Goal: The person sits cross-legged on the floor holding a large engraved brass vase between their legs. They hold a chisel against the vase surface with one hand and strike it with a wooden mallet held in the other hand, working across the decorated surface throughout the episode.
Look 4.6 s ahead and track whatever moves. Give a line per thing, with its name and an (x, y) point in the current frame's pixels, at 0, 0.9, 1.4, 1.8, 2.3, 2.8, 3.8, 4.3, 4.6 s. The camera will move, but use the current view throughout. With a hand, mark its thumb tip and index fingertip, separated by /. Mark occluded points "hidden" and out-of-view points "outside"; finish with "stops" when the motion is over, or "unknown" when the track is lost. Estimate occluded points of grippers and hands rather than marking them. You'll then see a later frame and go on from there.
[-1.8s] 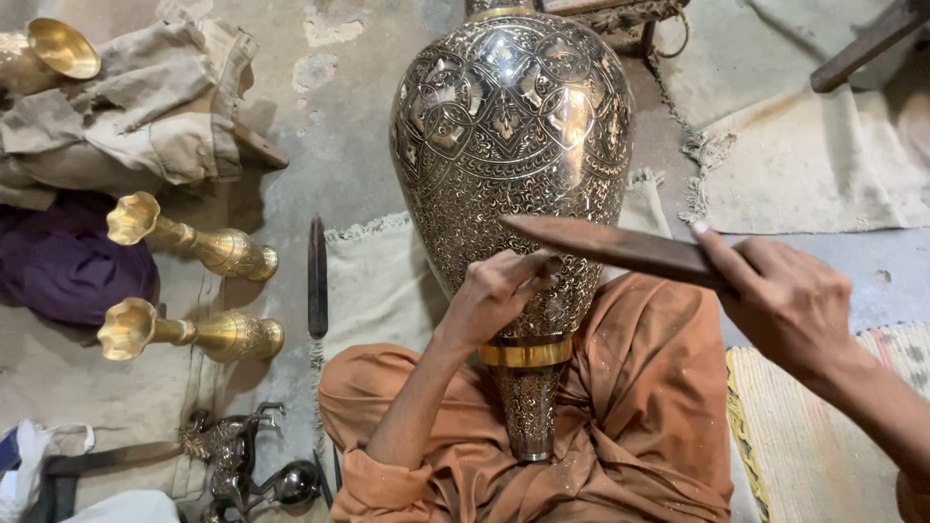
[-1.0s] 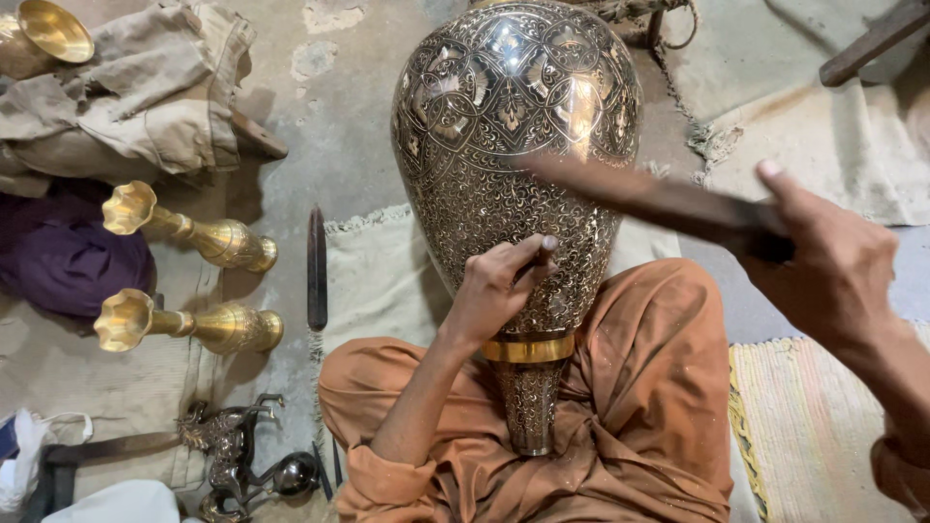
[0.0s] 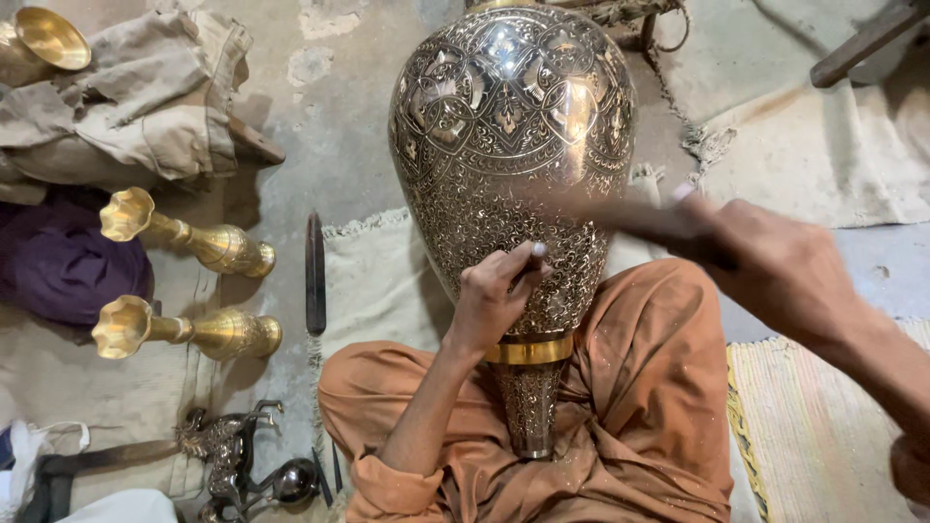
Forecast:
wooden mallet stick: (632, 221) (596, 236) (598, 207) (598, 212) (605, 146) (608, 154) (583, 218) (644, 136) (659, 139)
right hand: (697, 254)/(686, 201) (719, 226)/(659, 198) (696, 236)/(703, 163) (699, 236)/(689, 167) (682, 224)/(697, 132) (682, 225)/(708, 143) (707, 214)/(668, 175) (671, 241)/(703, 190) (667, 242)/(707, 202)

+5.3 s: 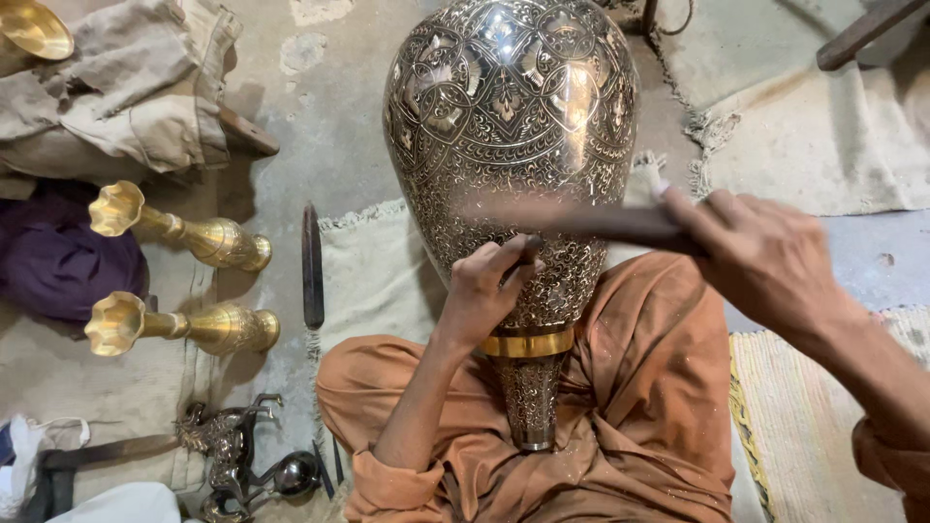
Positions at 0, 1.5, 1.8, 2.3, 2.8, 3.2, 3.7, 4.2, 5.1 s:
wooden mallet stick: (596, 222) (745, 136) (623, 235) (710, 275) (723, 271) (766, 232) (832, 257) (810, 223) (682, 262)
small chisel: (525, 256) (530, 253) (534, 254) (484, 225) (560, 237) (580, 246) (579, 245) (581, 243) (540, 223)
left hand: (535, 263)/(535, 242) (535, 268)/(539, 237) (535, 266)/(537, 242) (510, 243)/(502, 231) (562, 261)/(575, 218) (566, 266)/(594, 236) (560, 264)/(588, 232) (567, 261)/(596, 229) (552, 244)/(556, 211)
right hand: (686, 238)/(672, 192) (672, 239)/(702, 219) (705, 247)/(700, 224) (686, 349)/(696, 342) (679, 364)/(706, 333) (713, 312)/(761, 287) (705, 286)/(786, 244) (697, 286)/(755, 258) (701, 319)/(742, 270)

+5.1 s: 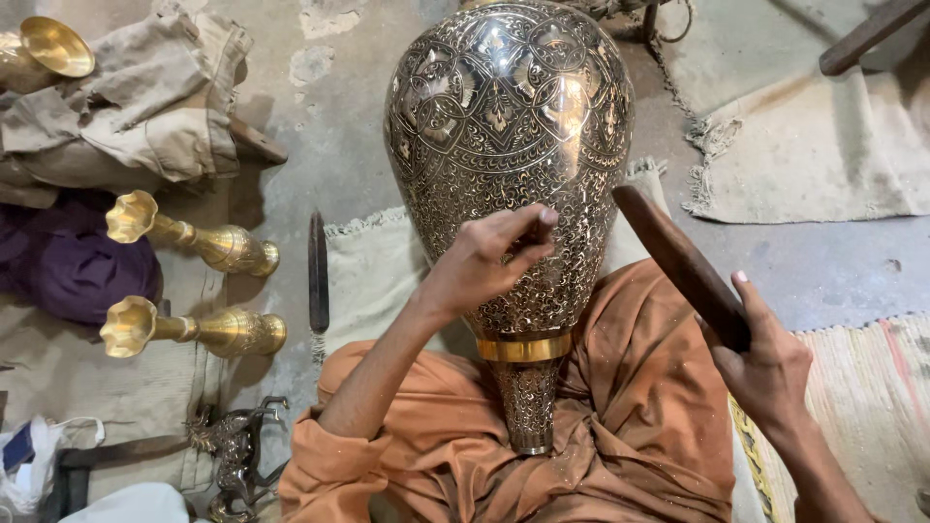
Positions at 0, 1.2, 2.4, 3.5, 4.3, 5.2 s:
wooden mallet stick: (683, 267) (654, 236) (642, 237) (699, 264) (665, 226) (629, 187)
small chisel: (538, 230) (572, 238) (573, 237) (568, 227) (549, 232) (541, 223)
left hand: (550, 250)/(553, 218) (556, 257)/(589, 230) (554, 253)/(593, 227) (564, 251)/(584, 210) (553, 245)/(552, 213) (544, 238)/(544, 204)
right hand: (703, 324)/(743, 275) (708, 277)/(727, 238) (696, 278)/(705, 236) (702, 320)/(744, 278) (721, 270)/(728, 226) (697, 210)/(697, 156)

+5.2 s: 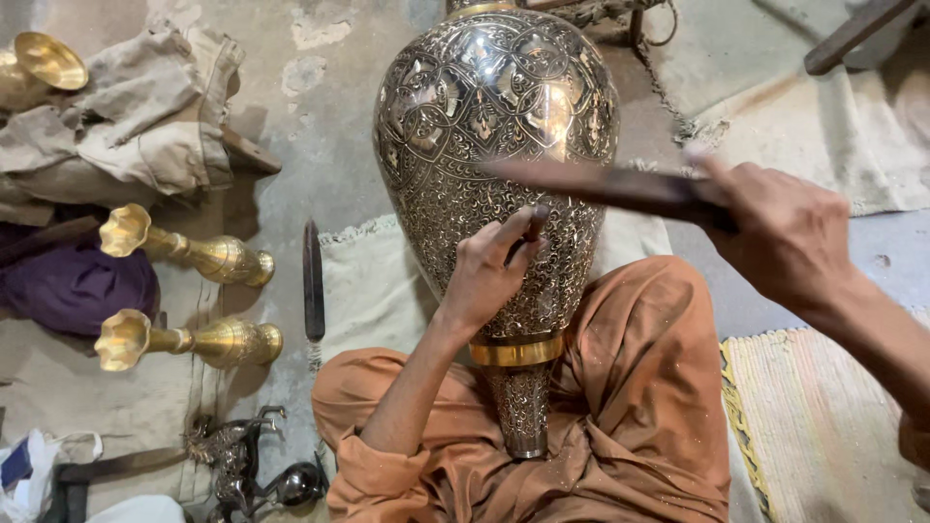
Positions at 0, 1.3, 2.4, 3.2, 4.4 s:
wooden mallet stick: (618, 189) (641, 227) (832, 172) (665, 229) (782, 203)
small chisel: (532, 227) (576, 220) (574, 223) (579, 226) (583, 229)
left hand: (536, 241)/(535, 207) (560, 244)/(586, 206) (565, 244)/(598, 207) (564, 245)/(595, 211) (558, 241)/(600, 217)
right hand: (685, 210)/(683, 157) (677, 278)/(699, 229) (727, 241)/(773, 227) (663, 270)/(707, 229) (667, 267)/(702, 252)

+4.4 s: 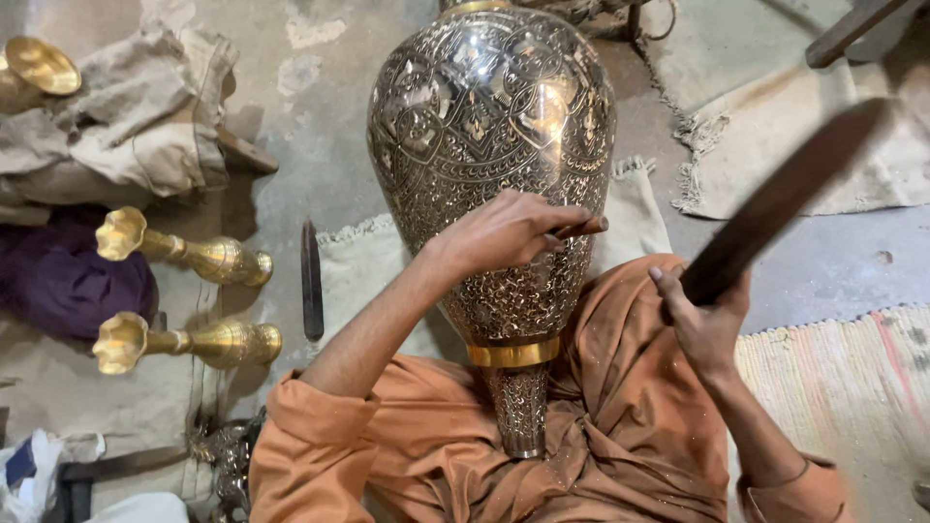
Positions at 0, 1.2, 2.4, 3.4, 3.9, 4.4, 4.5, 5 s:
wooden mallet stick: (782, 200) (720, 204) (685, 194) (696, 225) (666, 202) (685, 121) (638, 153) (609, 171)
small chisel: (581, 228) (570, 209) (580, 211) (545, 195) (538, 195) (535, 195) (532, 200) (529, 202)
left hand: (556, 240)/(598, 216) (561, 222)/(583, 192) (573, 227)/(598, 193) (546, 223)/(558, 177) (543, 220)/(549, 175) (542, 217)/(552, 174) (545, 218)/(553, 179) (541, 216)/(544, 197)
right hand: (666, 265)/(701, 250) (678, 246)/(713, 199) (677, 257)/(720, 208) (678, 289)/(727, 245) (709, 247)/(735, 192) (671, 203)/(701, 122) (671, 199)/(700, 122) (706, 186)/(678, 142)

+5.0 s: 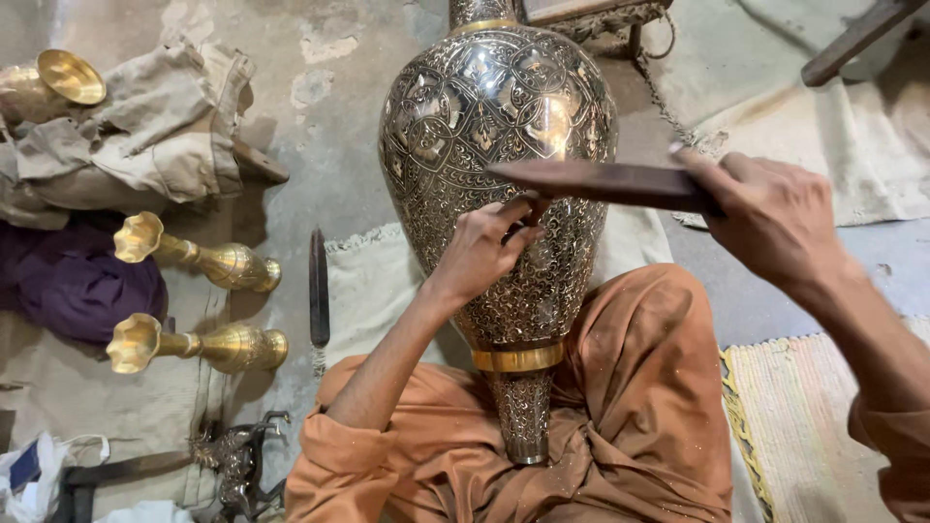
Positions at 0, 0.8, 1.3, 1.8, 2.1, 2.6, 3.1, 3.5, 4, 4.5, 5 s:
wooden mallet stick: (610, 183) (659, 172) (723, 299) (713, 289) (723, 295) (722, 292) (723, 293) (707, 290) (687, 252) (630, 218) (637, 156)
small chisel: (533, 212) (511, 215) (404, 362) (472, 373) (481, 377) (499, 396) (486, 392) (459, 335) (519, 244) (516, 259) (516, 261)
large engraved brass vase: (501, 196) (501, 196) (501, 196) (501, 196) (503, 207) (509, 211) (512, 217) (505, 211) stops
left hand: (544, 225)/(547, 207) (529, 225)/(533, 200) (421, 356)/(410, 354) (489, 360)/(471, 333) (499, 372)/(480, 340) (520, 399)/(495, 358) (506, 398)/(483, 364) (478, 345)/(463, 327) (536, 257)/(523, 227) (538, 254)/(529, 244) (539, 254)/(528, 246)
right hand: (705, 198)/(677, 155) (683, 242)/(708, 183) (676, 335)/(699, 333) (665, 325)/(692, 322) (673, 321)/(698, 321) (676, 319)/(699, 321) (677, 323)/(701, 323) (668, 319)/(693, 317) (711, 304)/(734, 246) (751, 227)/(697, 189) (687, 202)/(723, 126)

